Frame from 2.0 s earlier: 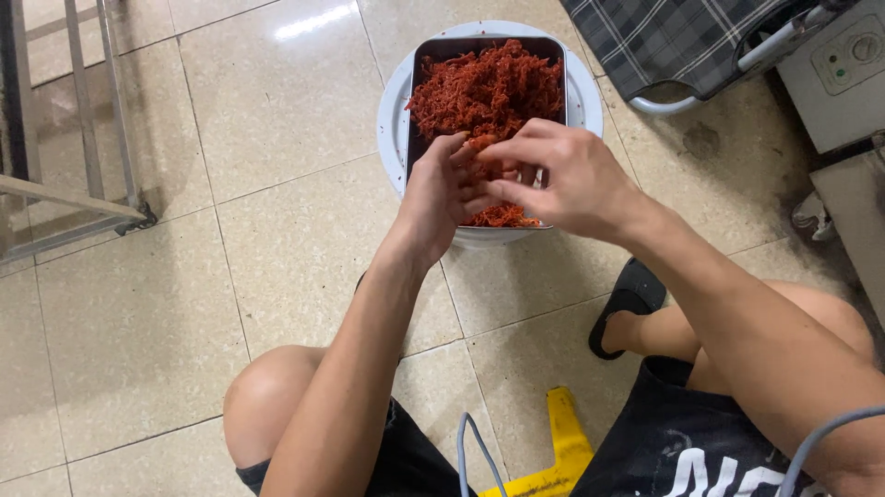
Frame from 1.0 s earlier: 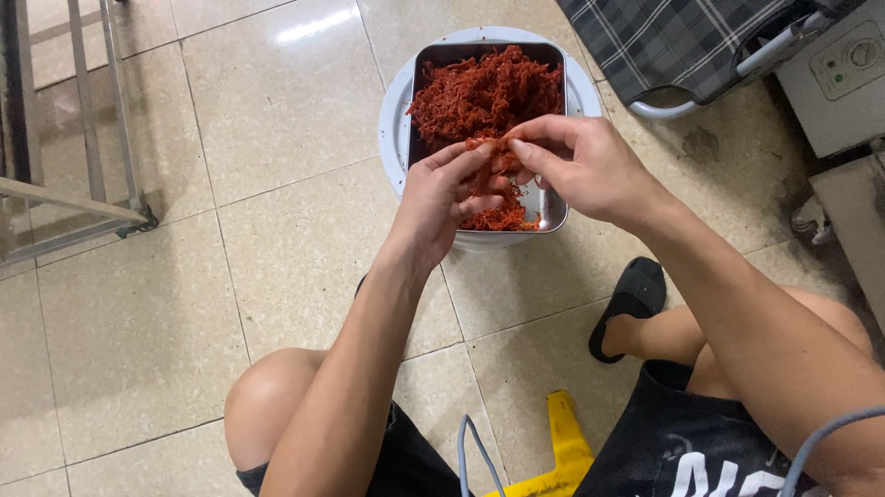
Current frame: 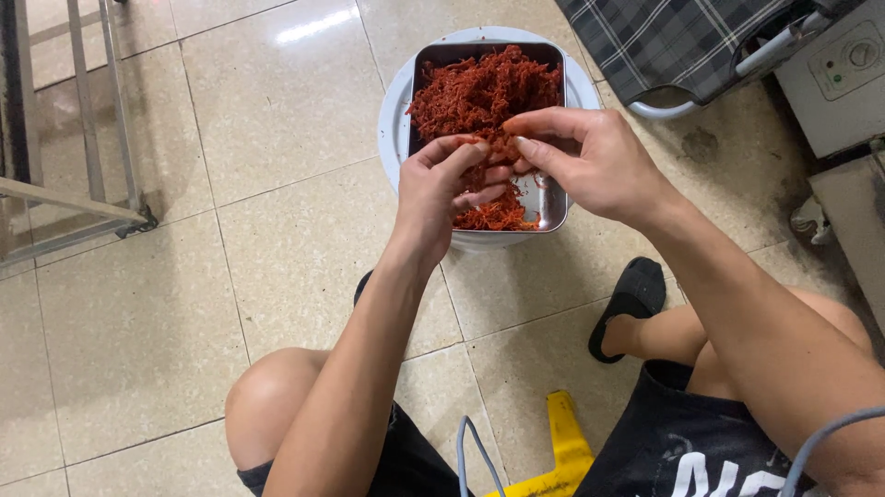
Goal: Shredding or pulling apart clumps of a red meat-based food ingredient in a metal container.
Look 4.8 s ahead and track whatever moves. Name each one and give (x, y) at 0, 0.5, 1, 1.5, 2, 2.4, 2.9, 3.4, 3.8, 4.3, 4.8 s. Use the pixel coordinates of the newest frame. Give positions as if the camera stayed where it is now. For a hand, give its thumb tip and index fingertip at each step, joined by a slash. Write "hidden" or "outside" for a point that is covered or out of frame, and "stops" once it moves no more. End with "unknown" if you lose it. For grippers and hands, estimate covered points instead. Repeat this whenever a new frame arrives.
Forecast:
left hand: (478, 144)/(484, 143) (479, 143)/(499, 137) (496, 150)/(502, 143) (501, 150)/(506, 144) (493, 147)/(500, 141) (495, 148)/(500, 139) (502, 160)/(504, 152) (488, 156)/(490, 150) (497, 154)/(504, 150) (489, 153)/(496, 149) (496, 148)/(502, 144)
right hand: (524, 144)/(509, 127) (527, 136)/(510, 119) (518, 142)/(513, 137) (521, 132)/(514, 131) (539, 120)/(527, 117) (528, 146)/(518, 129) (522, 160)/(516, 148) (540, 129)/(537, 121) (523, 149)/(519, 140) (534, 140)/(531, 132) (523, 151)/(517, 140)

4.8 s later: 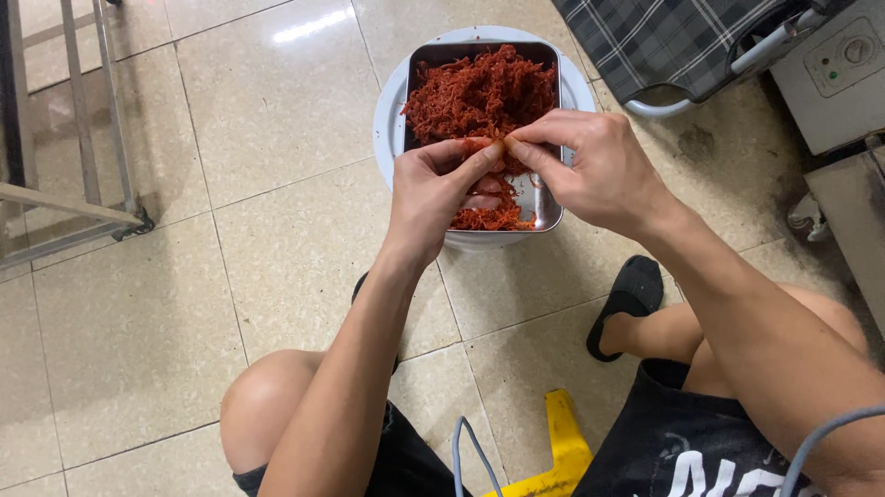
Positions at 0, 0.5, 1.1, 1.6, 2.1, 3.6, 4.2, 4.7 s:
left hand: (491, 148)/(497, 144) (496, 154)/(499, 150) (490, 146)/(495, 143) (494, 148)/(501, 144) (492, 151)/(496, 148) (500, 150)/(510, 143) (496, 150)/(509, 147) (501, 154)/(510, 158)
right hand: (518, 150)/(511, 140) (515, 158)/(514, 152) (528, 137)/(525, 129) (519, 148)/(518, 141) (524, 144)/(523, 137) (523, 152)/(525, 145) (522, 146)/(520, 132) (520, 156)/(520, 147)

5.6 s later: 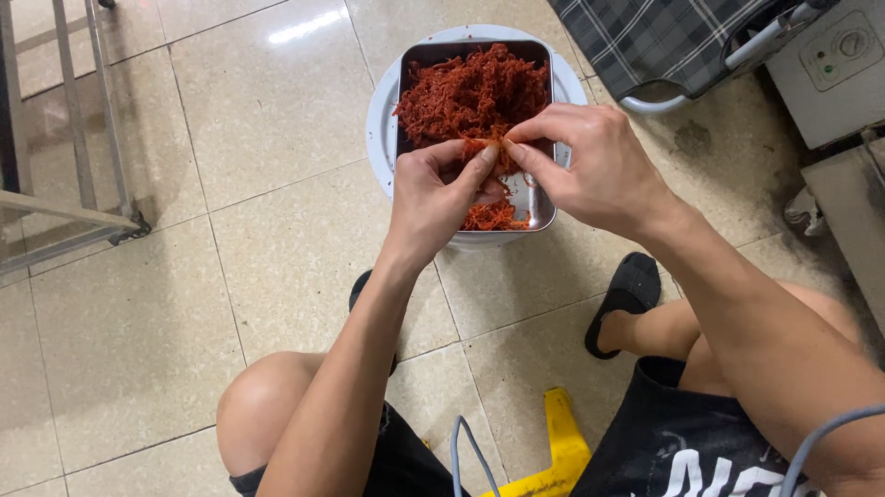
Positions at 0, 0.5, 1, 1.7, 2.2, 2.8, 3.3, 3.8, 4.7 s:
left hand: (492, 151)/(500, 153) (493, 158)/(502, 154) (477, 150)/(486, 155) (477, 150)/(486, 155) (489, 151)/(499, 154) (493, 155)/(501, 156) (483, 150)/(493, 153) (478, 138)/(493, 153) (486, 152)/(497, 143)
right hand: (516, 151)/(513, 140) (515, 157)/(513, 148) (524, 135)/(523, 126) (528, 131)/(527, 124) (511, 150)/(515, 144) (511, 152)/(513, 145) (524, 140)/(525, 134) (525, 154)/(523, 144) (516, 146)/(515, 136)

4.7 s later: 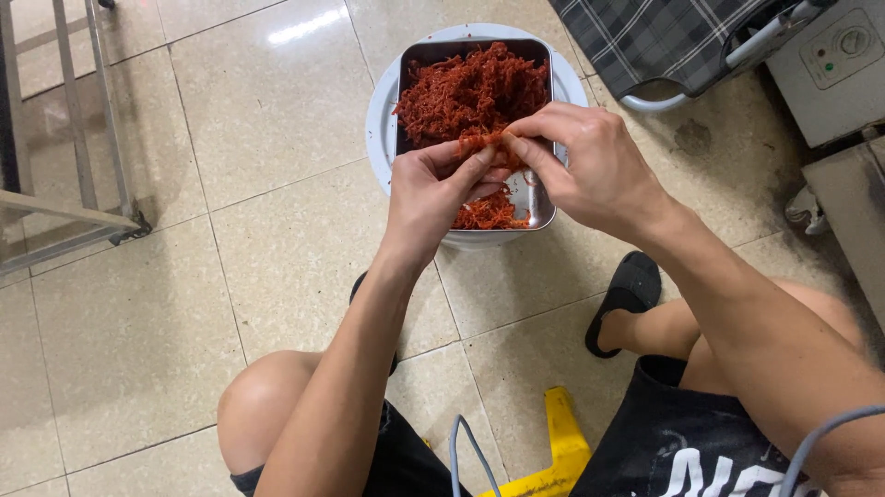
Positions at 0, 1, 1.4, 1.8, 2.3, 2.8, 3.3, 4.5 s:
small clump of red shredded meat: (491, 145) (495, 145) (479, 134) (500, 141) (498, 141) (495, 139) (493, 140) (484, 161)
left hand: (485, 151)/(496, 142) (490, 152)/(494, 137) (468, 138)/(476, 129) (490, 151)/(495, 132) (490, 149)/(494, 130) (485, 144)/(494, 132) (479, 145)/(488, 136) (478, 185)/(492, 162)
right hand: (515, 145)/(513, 135) (512, 150)/(507, 140) (527, 132)/(521, 121) (518, 140)/(513, 135) (515, 141)/(507, 138) (517, 137)/(507, 132) (516, 145)/(511, 139) (501, 162)/(497, 145)

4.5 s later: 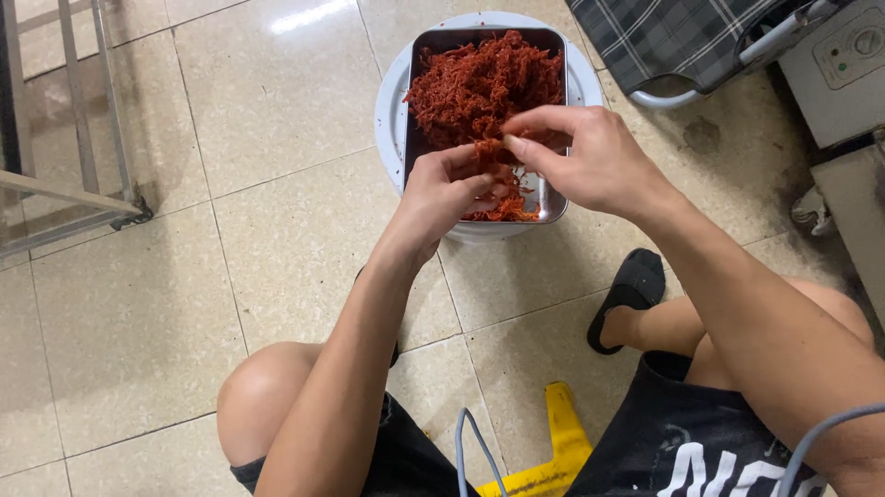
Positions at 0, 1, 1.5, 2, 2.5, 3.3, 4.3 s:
small clump of red shredded meat: (495, 152) (509, 145) (487, 126) (489, 132) (475, 144) (508, 137) (506, 140)
left hand: (488, 176)/(503, 153) (497, 147)/(505, 142) (471, 129)/(486, 126) (467, 123)/(484, 120) (468, 116)/(483, 130) (472, 132)/(477, 119) (495, 141)/(505, 144)
right hand: (513, 152)/(509, 136) (517, 127)/(517, 134) (548, 94)/(536, 114) (511, 138)/(514, 125) (487, 176)/(480, 154) (523, 131)/(517, 126) (520, 132)/(522, 127)

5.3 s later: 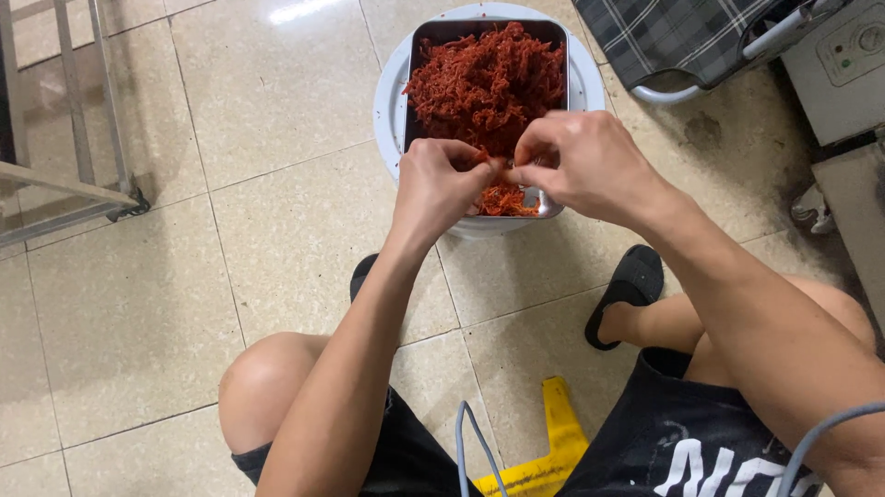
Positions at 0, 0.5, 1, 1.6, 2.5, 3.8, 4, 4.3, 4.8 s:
small clump of red shredded meat: (501, 170) (499, 145) (508, 138) (500, 133) (508, 129) (517, 118) (501, 116) (509, 120) (512, 130)
left hand: (495, 161)/(489, 161) (488, 153)/(474, 98) (501, 137)/(515, 133) (474, 115)/(477, 121) (493, 129)/(500, 121) (500, 129)/(510, 121) (490, 128)/(496, 123) (491, 125)/(502, 120) (501, 135)/(512, 124)
right hand: (518, 172)/(525, 158) (519, 143)/(515, 130) (514, 126)/(519, 124) (535, 98)/(538, 100) (523, 107)/(516, 111) (545, 99)/(529, 111) (569, 79)/(549, 86) (530, 117)/(519, 106) (524, 117)/(515, 128)

